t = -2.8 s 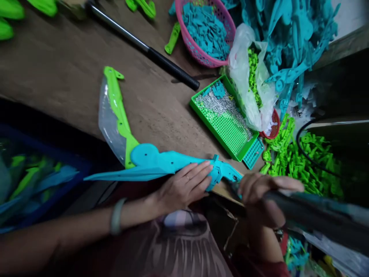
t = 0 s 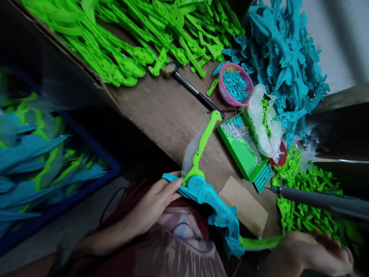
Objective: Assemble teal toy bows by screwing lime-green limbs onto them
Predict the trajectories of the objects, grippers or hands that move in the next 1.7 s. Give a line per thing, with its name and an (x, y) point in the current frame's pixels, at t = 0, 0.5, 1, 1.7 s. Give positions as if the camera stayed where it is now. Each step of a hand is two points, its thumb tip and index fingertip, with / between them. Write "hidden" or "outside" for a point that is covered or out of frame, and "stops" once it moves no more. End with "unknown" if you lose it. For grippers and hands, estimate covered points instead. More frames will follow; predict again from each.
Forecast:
teal toy bow with lime-green limbs: (225, 215) (215, 217) (226, 219) (232, 207)
left hand: (181, 176)/(185, 174) (177, 176)/(180, 176) (184, 173)/(184, 179) (186, 170)/(192, 177)
right hand: (348, 242)/(335, 215) (226, 226)/(230, 213) (236, 241)/(247, 218) (243, 221)/(252, 203)

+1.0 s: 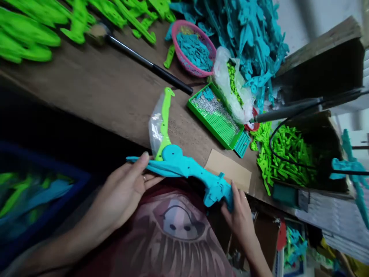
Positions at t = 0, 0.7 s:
teal toy bow with lime-green limbs: (212, 186) (215, 176)
left hand: (155, 154)/(160, 162) (156, 151)/(169, 158)
right hand: (226, 202)/(232, 182) (230, 185)/(235, 169)

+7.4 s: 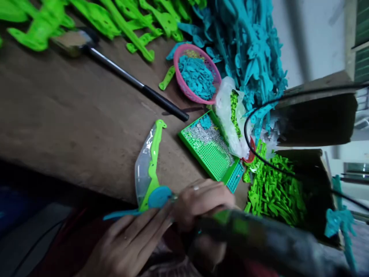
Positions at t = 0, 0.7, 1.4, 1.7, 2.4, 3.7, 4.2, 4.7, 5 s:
teal toy bow with lime-green limbs: (164, 199) (209, 216) (181, 207) (195, 210) (210, 218) (190, 212) (200, 219) (189, 211) (192, 213)
grey electric screwdriver: (265, 239) (259, 144) (246, 259) (255, 190) (260, 145) hidden (303, 222) (260, 169) (260, 169)
left hand: (151, 236)/(172, 222) (176, 211)/(181, 191) (173, 214)/(178, 191) (176, 214)/(181, 195) (187, 214)/(189, 194) (186, 213)/(187, 202) (182, 225)/(188, 209) (205, 230)/(216, 222) (203, 227)/(210, 220)
right hand: (192, 213)/(189, 205) (246, 136)/(248, 134) (199, 252)/(209, 231) unknown

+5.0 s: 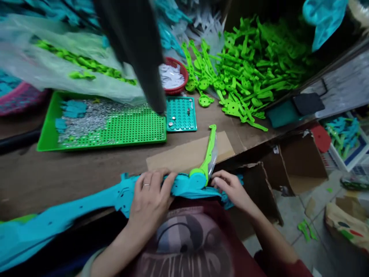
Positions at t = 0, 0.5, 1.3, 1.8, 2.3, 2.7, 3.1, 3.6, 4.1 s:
teal toy bow with lime-green limbs: (124, 195) (137, 181) (124, 185) (97, 197) (110, 209) (116, 195) (128, 192) (125, 186) (106, 212)
left hand: (170, 185)/(175, 174) (172, 181)/(174, 171) (169, 190)/(166, 167) (162, 190)/(161, 169) (153, 190)/(158, 190) (152, 183)/(155, 186) (149, 182)/(155, 180) (175, 198)/(182, 197) (179, 207)/(182, 205)
right hand: (214, 179)/(212, 182) (207, 177)/(207, 182) (203, 197)/(203, 188) (198, 194)/(201, 197) (193, 200)/(198, 205) (197, 180)/(198, 183) (198, 168)/(198, 164) (197, 173)/(199, 172) (194, 191)/(198, 189)

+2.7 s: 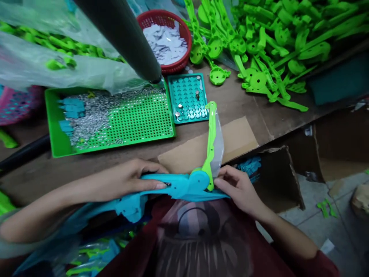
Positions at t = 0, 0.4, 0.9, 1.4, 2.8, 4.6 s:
teal toy bow with lime-green limbs: (131, 203) (132, 201) (134, 193) (130, 210) (119, 214) hidden
grey electric screwdriver: (124, 35) (124, 35) (124, 35) (124, 35) (124, 35) outside
left hand: (167, 186)/(171, 184) (164, 182)/(170, 177) (192, 201)/(199, 195) (197, 206)/(200, 199) (191, 213)/(193, 204) unknown
right hand: (215, 182)/(215, 182) (215, 169)/(214, 160) (214, 173)/(216, 170) (212, 191)/(216, 185) (228, 180)/(225, 172) (60, 32)/(88, 16)

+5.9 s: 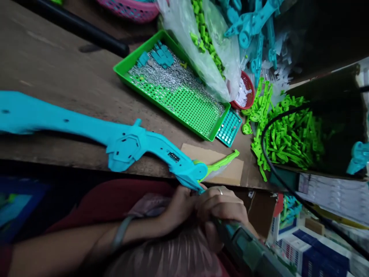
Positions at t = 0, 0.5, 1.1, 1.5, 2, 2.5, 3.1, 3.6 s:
teal toy bow with lime-green limbs: (126, 145) (124, 153) (124, 153) (124, 153) (131, 165) (144, 164) (132, 140) (127, 144)
grey electric screwdriver: (248, 250) (318, 217) (298, 209) (293, 184) (270, 171) (285, 173) (275, 173) (279, 169)
small teal battery cover: hidden hidden (170, 51) (155, 144) (174, 152) (175, 152) (179, 152) hidden
right hand: (205, 235)/(206, 220) (297, 217)/(309, 197) (276, 201)/(284, 188) (265, 172)/(276, 162) (243, 166)/(248, 155) (260, 164)/(267, 158) (252, 165)/(262, 154) (255, 160)/(263, 150)

